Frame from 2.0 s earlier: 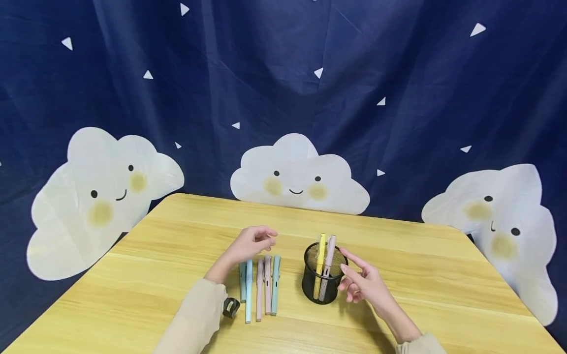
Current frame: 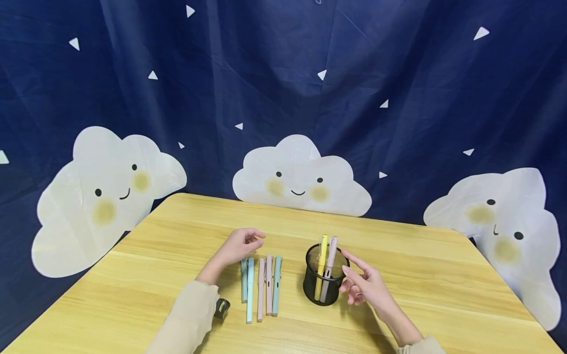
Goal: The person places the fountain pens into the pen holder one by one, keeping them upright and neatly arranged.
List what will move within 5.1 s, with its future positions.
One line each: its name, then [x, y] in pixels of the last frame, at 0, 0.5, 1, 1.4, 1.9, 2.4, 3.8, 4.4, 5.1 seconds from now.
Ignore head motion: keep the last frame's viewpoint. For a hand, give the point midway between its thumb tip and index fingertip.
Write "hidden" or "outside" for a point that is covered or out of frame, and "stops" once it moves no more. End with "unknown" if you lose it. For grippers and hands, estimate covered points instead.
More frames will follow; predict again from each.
left hand: [261, 241] [257, 244] [251, 246] [245, 248] [241, 251] [244, 255] [240, 259] [239, 262] [240, 257]

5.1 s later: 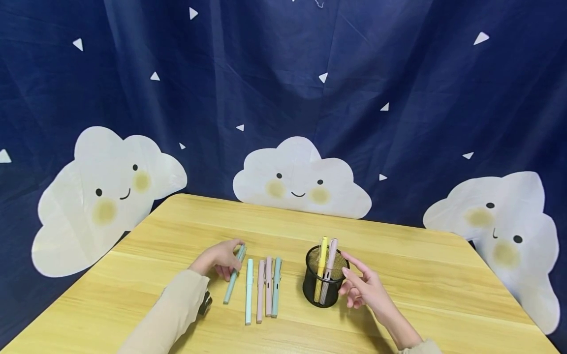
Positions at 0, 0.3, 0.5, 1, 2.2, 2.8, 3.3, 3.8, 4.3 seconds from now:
teal green fountain pen: [235, 274] [235, 273] [235, 272] [237, 265] [248, 257] [259, 255] [267, 248] [273, 242] [281, 235]
left hand: [240, 258] [242, 256] [243, 254] [245, 249] [259, 243] [268, 240] [272, 233] [276, 225] [280, 218]

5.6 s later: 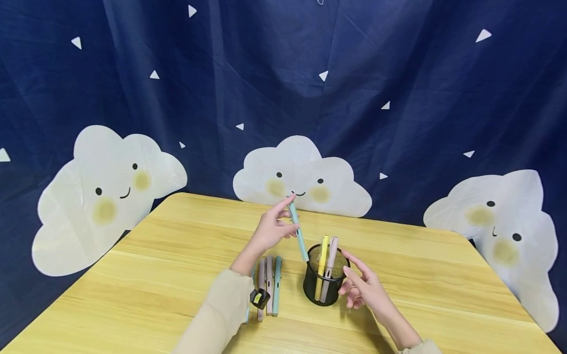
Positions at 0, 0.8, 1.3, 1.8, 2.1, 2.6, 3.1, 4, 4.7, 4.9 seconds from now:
teal green fountain pen: [299, 231] [306, 231] [310, 239] [314, 244] [314, 248] [315, 254] [316, 257] [317, 263] stops
left hand: [296, 210] [302, 210] [308, 216] [316, 223] [319, 227] [322, 233] [323, 239] [321, 242] [315, 242] [312, 243]

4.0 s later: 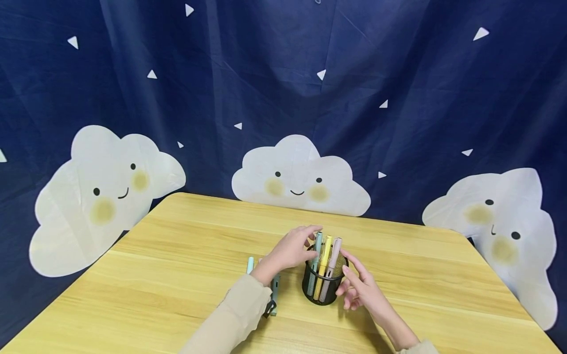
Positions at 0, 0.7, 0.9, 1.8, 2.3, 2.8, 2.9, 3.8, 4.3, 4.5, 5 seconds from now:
left hand: [320, 242] [314, 241] [310, 242] [294, 243] [285, 242] [278, 242] [276, 243] [264, 242] [261, 246] [260, 250] [257, 257]

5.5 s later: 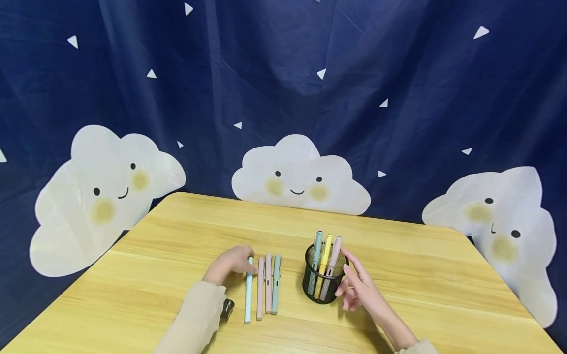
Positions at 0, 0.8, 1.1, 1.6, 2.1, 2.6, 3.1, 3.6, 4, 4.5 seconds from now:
light blue fountain pen: [249, 289] [242, 289] [241, 285] [242, 277] [244, 273] [250, 270] [253, 267] [259, 265] [269, 261] [280, 256]
left hand: [254, 266] [250, 269] [251, 265] [254, 253] [257, 250] [259, 244] [262, 242] [269, 240] [279, 235] [289, 230]

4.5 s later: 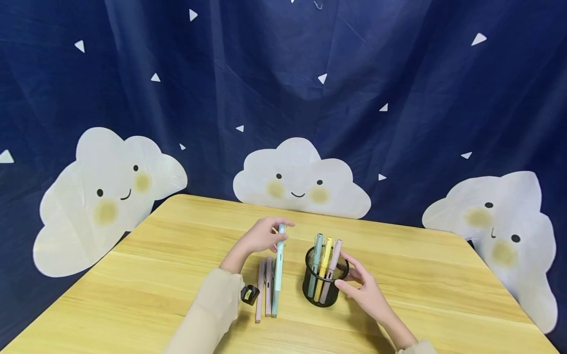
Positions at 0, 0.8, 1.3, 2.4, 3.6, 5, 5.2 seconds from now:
light blue fountain pen: [280, 258] [296, 250] [308, 243] [314, 247] [313, 256] [314, 265] [314, 265]
left hand: [290, 232] [308, 224] [320, 217] [323, 220] [317, 229] [318, 238] [318, 235]

